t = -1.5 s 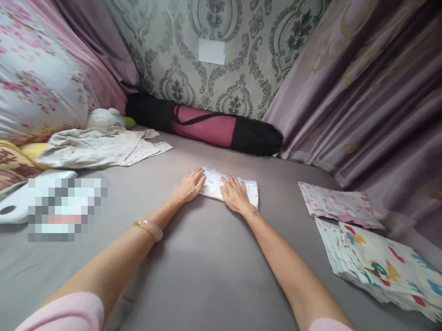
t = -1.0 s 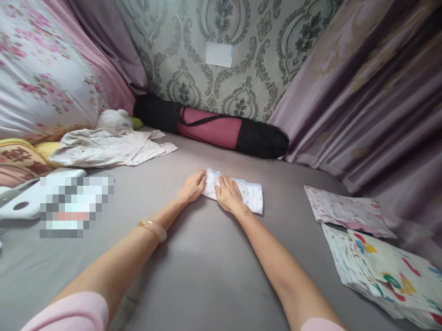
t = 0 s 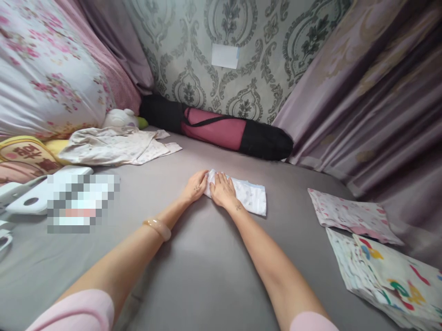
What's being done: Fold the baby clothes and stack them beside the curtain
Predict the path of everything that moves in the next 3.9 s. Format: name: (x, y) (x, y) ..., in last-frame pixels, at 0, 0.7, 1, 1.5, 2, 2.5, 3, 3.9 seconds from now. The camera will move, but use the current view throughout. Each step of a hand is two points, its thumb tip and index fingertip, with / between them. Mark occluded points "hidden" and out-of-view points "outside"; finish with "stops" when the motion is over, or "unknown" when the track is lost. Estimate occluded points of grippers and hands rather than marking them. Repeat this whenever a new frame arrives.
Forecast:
white baby garment with blue trim: (234, 193) (233, 192) (231, 190) (232, 191) (232, 191) (234, 191) (240, 190) (241, 208)
left hand: (206, 176)/(210, 172) (205, 173)/(209, 170) (212, 184)/(213, 177) (213, 182)/(213, 178) (212, 176)/(211, 173) (218, 177)/(218, 173) (230, 174)/(228, 167) (204, 203)/(213, 206)
right hand: (212, 183)/(216, 174) (209, 187)/(214, 174) (237, 194)/(242, 183) (243, 198)/(247, 188) (259, 195)/(260, 187) (259, 194)/(264, 180) (260, 195)/(258, 187) (271, 219)/(260, 220)

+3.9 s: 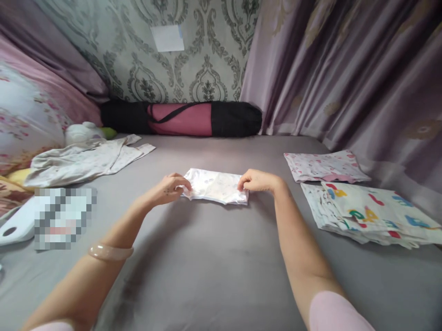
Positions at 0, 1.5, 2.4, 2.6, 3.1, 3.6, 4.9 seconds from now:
white baby garment with blue trim: (215, 186) (215, 186) (214, 186) (214, 186) (210, 186) (226, 180) (375, 206)
left hand: (180, 190)/(192, 191) (201, 190)/(203, 178) (194, 189)/(197, 180) (186, 182)/(184, 174) (189, 180)/(183, 183) (212, 166)/(204, 164) (341, 214)/(346, 202)
right hand: (246, 188)/(237, 192) (227, 190)/(229, 179) (236, 188)/(235, 176) (248, 186)/(246, 180) (238, 191)/(240, 197) (253, 190)/(256, 190) outside/(422, 206)

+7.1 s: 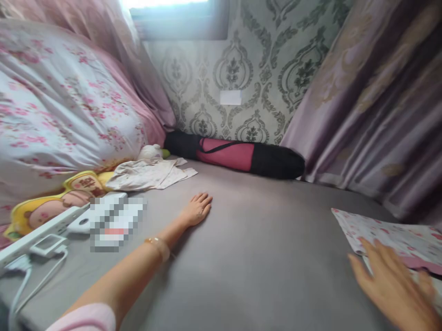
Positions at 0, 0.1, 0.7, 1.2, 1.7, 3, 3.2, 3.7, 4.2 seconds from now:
pale pink long-sleeved baby shirt: (150, 174) (150, 174) (150, 174) (155, 173) (156, 172) (218, 171) (239, 173) (267, 184) (258, 229)
left hand: (210, 206)/(211, 198) (209, 206)/(211, 198) (193, 196)/(196, 193) (136, 181)/(135, 176) (143, 185)/(140, 182) (217, 132)/(208, 134) (241, 136)/(230, 137) (235, 136)/(227, 139) (216, 192)/(213, 201)

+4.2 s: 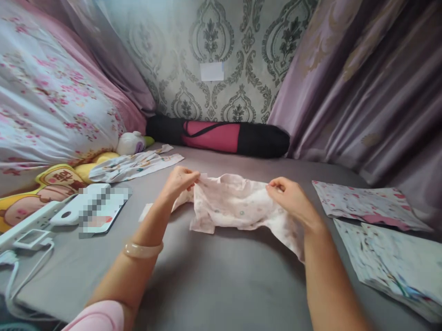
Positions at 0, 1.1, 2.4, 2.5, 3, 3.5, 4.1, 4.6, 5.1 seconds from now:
pale pink long-sleeved baby shirt: (235, 203) (234, 211) (237, 154) (241, 154) (239, 166) (238, 160) (239, 174) (246, 167) (244, 162)
left hand: (198, 174)/(197, 183) (220, 195)/(221, 189) (212, 92)/(210, 103) (214, 99)/(212, 108) unknown
right hand: (269, 188)/(268, 187) (249, 197)/(248, 198) (295, 109)/(290, 118) (294, 111)/(287, 121) (282, 124)/(277, 129) (285, 123)/(281, 126) (280, 169)/(276, 167) (276, 133)/(271, 139) (284, 128)/(278, 130)

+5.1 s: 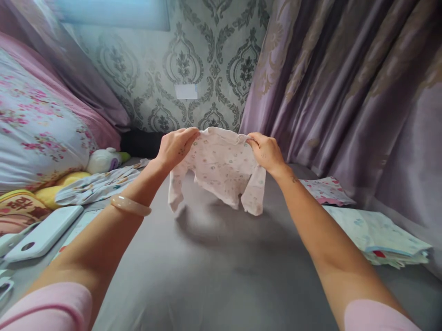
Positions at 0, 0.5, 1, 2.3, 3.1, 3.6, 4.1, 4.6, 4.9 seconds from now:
pale pink long-sleeved baby shirt: (220, 166) (213, 170) (206, 199) (213, 223) (212, 220) (212, 221) (208, 218) stops
left hand: (198, 136)/(200, 136) (193, 138)/(196, 134) (151, 134)/(159, 132) (199, 181)/(200, 183) (204, 180)/(203, 180) (203, 179)/(202, 180) (184, 181)/(182, 189) (183, 186)/(185, 191) (190, 184)/(188, 187)
right hand: (246, 139)/(243, 140) (251, 139)/(248, 141) (268, 154)/(262, 148) (230, 184)/(230, 185) (225, 180)/(221, 181) (224, 180)/(223, 180) (217, 180)/(213, 179) (192, 186)/(197, 180) (197, 184)/(197, 180)

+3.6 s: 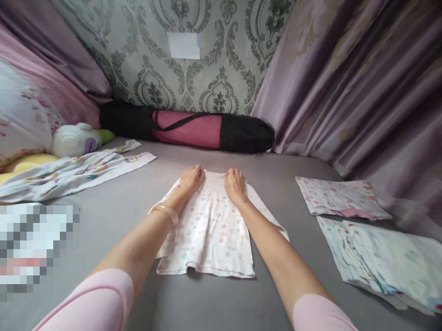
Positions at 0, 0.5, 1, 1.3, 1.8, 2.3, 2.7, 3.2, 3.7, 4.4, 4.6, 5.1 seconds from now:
pale pink long-sleeved baby shirt: (211, 223) (207, 222) (207, 221) (207, 221) (207, 220) (206, 220) (207, 220) (207, 221) (208, 220) (205, 217) (206, 213) (211, 217)
left hand: (203, 172)/(201, 173) (178, 175)/(176, 184) (177, 182)/(180, 186) (185, 178)/(183, 182) (160, 192)/(157, 192) (118, 187)/(113, 188) (115, 191)/(109, 193) (183, 189)/(186, 181) (146, 197)/(141, 187) (122, 201)/(118, 192) (123, 201)/(123, 191) (189, 186)/(191, 177)
right hand: (229, 175)/(228, 174) (220, 176)/(215, 172) (188, 182)/(195, 173) (194, 180)/(195, 172) (191, 181)/(195, 172) (182, 183)/(192, 173) (179, 185)/(188, 174) (188, 183)/(188, 174) (188, 183)/(189, 174) (188, 181)/(190, 174) (217, 179)/(213, 175) (270, 225)/(277, 222)

